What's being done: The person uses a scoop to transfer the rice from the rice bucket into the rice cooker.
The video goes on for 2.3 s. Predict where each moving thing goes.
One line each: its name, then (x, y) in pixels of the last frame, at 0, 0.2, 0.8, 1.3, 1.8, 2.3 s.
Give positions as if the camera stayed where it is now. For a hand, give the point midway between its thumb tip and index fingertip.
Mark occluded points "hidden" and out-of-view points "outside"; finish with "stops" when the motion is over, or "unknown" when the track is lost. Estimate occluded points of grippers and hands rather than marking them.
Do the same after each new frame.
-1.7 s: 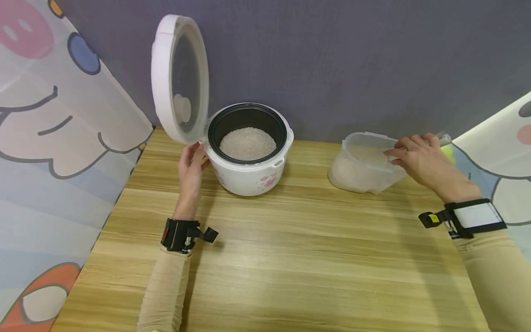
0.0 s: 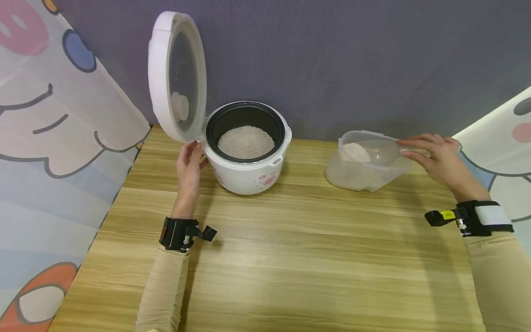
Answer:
clear plastic scoop: (398, 149) (401, 149) (408, 151) (409, 149) (396, 139) (357, 123)
right hand: (406, 147) (410, 147) (419, 149) (420, 147) (406, 135) (364, 118)

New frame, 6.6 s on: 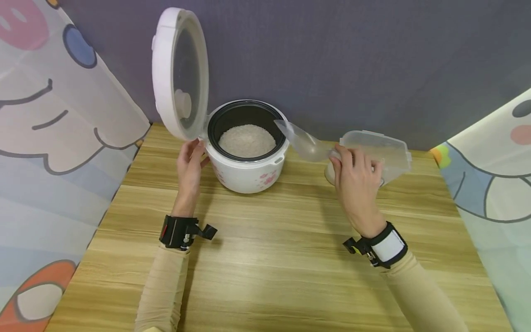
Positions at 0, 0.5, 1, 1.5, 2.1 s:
clear plastic scoop: (329, 153) (332, 178) (326, 192) (319, 200) (317, 203)
right hand: (337, 150) (343, 179) (331, 195) (324, 205) (323, 207)

